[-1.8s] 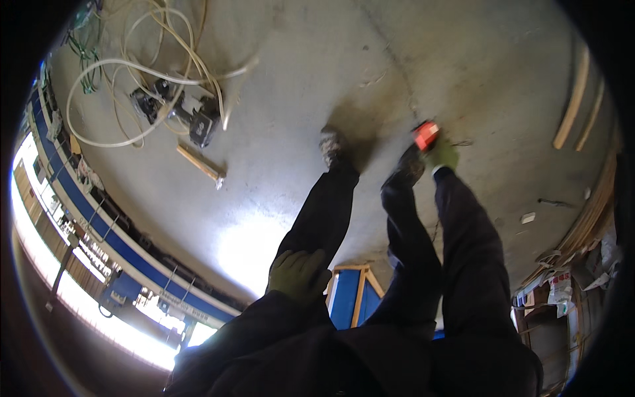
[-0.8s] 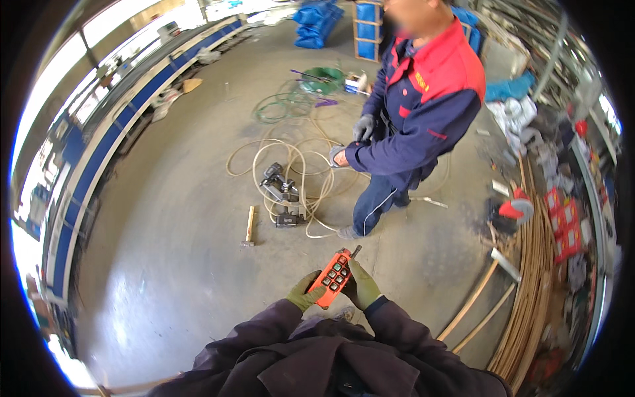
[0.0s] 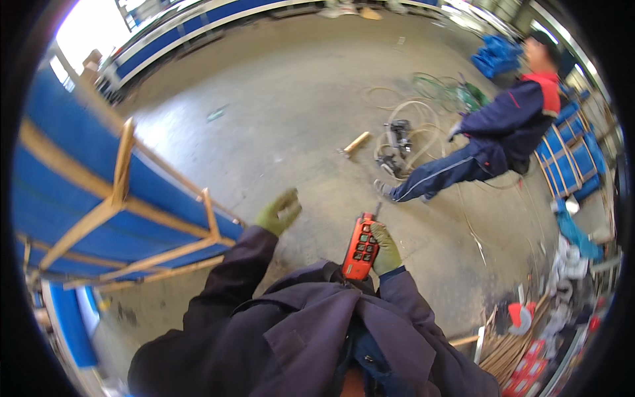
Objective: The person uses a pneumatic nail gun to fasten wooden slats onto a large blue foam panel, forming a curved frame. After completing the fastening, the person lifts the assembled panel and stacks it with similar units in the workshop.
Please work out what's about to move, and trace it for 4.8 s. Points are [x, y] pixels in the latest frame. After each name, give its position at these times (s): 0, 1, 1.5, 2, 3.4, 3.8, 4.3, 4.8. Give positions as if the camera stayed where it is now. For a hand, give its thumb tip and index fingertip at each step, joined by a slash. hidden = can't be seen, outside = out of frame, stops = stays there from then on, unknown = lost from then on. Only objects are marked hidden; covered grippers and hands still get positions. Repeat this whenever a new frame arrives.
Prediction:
orange crane remote control: [362, 247] [347, 259] [348, 257] [350, 254] [349, 253] [353, 254] [359, 237] [350, 240]
large blue wood-framed panel: [104, 198] [112, 222] [126, 230] [154, 218] stops
left hand: [297, 209]/[293, 191] [126, 163]/[107, 157] [111, 171]/[83, 173] [234, 243]/[223, 238] [279, 278]/[275, 278] [282, 269]/[278, 269] [321, 249]/[320, 239] [338, 259]/[339, 247]
right hand: [373, 226]/[366, 223] [358, 236]/[350, 232] [358, 235]/[350, 232] [358, 233]/[349, 230] [353, 235]/[345, 235] [360, 236]/[351, 237] [372, 217]/[364, 213] [361, 223]/[357, 220]

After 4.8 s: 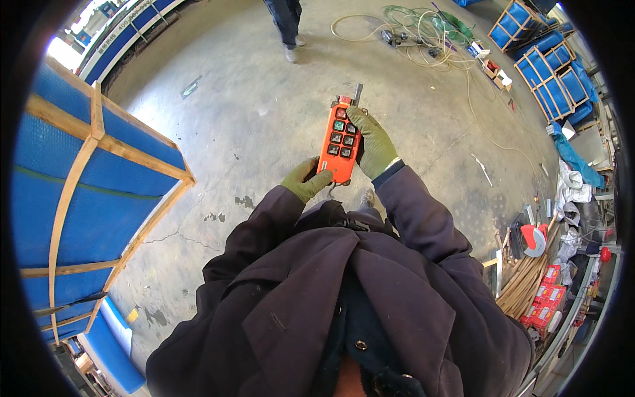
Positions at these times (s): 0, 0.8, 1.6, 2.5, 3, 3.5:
orange crane remote control: [340, 142] [342, 186] stops
large blue wood-framed panel: [84, 194] [84, 194] [60, 189] [133, 85] [151, 71] [166, 65]
left hand: [330, 175]/[328, 161] [335, 214]/[334, 201] [112, 144]/[90, 133] [177, 107]/[169, 96] [150, 164]/[139, 159] [128, 173]/[118, 172]
right hand: [351, 109]/[344, 109] [342, 182]/[341, 174] stops

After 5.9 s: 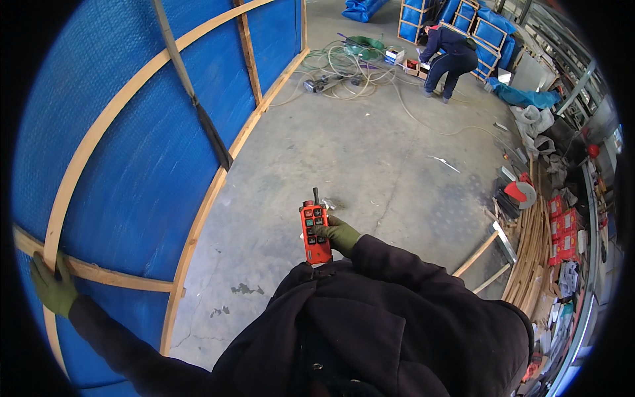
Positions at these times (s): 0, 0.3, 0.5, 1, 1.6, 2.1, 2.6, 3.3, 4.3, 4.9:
orange crane remote control: [316, 233] [298, 265] [283, 287] [243, 344] [221, 364] [230, 379] [262, 392] [272, 380] [266, 345] [273, 354]
large blue wood-framed panel: [149, 149] [136, 168] [128, 183] [96, 296] [101, 358] [92, 319] [94, 308] [90, 299] [112, 282] [125, 317]
right hand: [313, 228]/[311, 223] [296, 261]/[294, 254] [280, 284]/[278, 277] [239, 342]/[239, 332] [218, 363]/[219, 355] [227, 380]/[228, 372] [261, 393]/[263, 385] [273, 382]/[275, 374] [265, 345]/[268, 337] [272, 354]/[273, 348]

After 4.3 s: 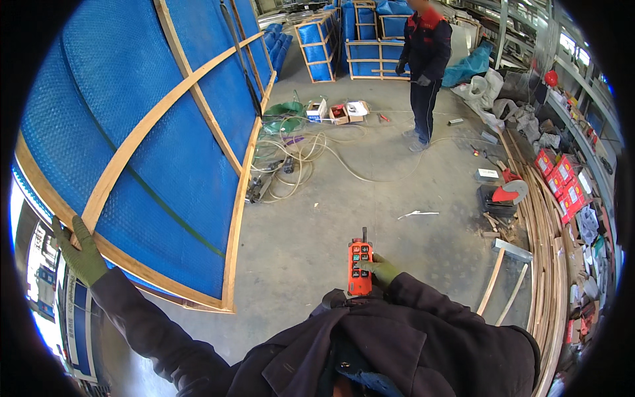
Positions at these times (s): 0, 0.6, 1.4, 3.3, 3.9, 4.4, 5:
orange crane remote control: [360, 267] [374, 290] outside [367, 279] [395, 239] [396, 218] [397, 223]
large blue wood-framed panel: [159, 129] [158, 166] [185, 313] [121, 138] [127, 139] [126, 141] [125, 133]
left hand: [75, 218]/[59, 215] [92, 264]/[69, 264] [85, 346]/[54, 322] unknown
right hand: [359, 263]/[357, 258] [374, 287]/[370, 282] outside/[400, 389] [365, 283]/[356, 272] [393, 240]/[381, 232] [395, 218]/[384, 212] [395, 223]/[384, 217]

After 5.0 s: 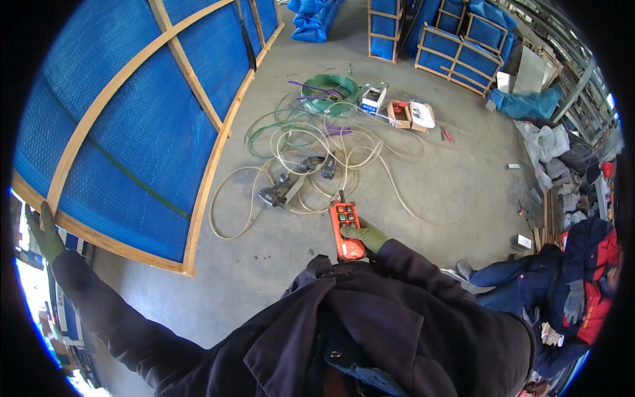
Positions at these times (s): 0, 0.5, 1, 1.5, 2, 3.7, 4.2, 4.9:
orange crane remote control: [347, 230] [357, 239] [367, 249] [359, 256] [351, 252] [334, 284] [365, 308] [407, 392]
large blue wood-framed panel: [139, 109] [143, 110] [149, 144] [144, 134] [113, 92] [139, 132] [118, 110] [35, 203]
left hand: [45, 205]/[31, 204] [51, 198]/[35, 195] [45, 179]/[31, 180] [50, 185]/[38, 182] [44, 174]/[25, 173] unknown
right hand: [343, 229]/[340, 220] [361, 225]/[351, 225] [383, 231]/[366, 234] [362, 247]/[356, 238] [353, 235]/[342, 240] [335, 272]/[328, 270] [369, 298]/[361, 294] [413, 384]/[403, 380]

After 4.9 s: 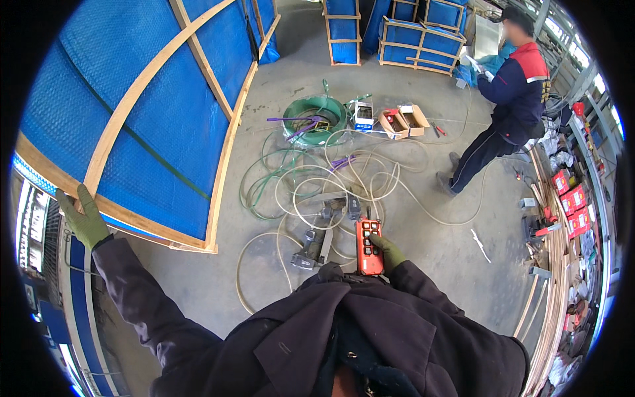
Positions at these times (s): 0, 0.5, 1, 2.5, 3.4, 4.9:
orange crane remote control: [370, 246] [349, 237] [337, 221] [326, 213] [370, 232] [318, 250]
large blue wood-framed panel: [149, 104] [150, 111] [150, 101] [157, 95] [148, 96] [92, 210]
left hand: [80, 184]/[62, 187] [70, 184]/[52, 187] [58, 196]/[44, 195] [48, 174]/[38, 170] [55, 151]/[41, 151] unknown
right hand: [371, 234]/[364, 235] [348, 226]/[344, 227] [335, 209]/[331, 211] [326, 202]/[322, 204] [371, 221]/[364, 220] [325, 236]/[320, 234]

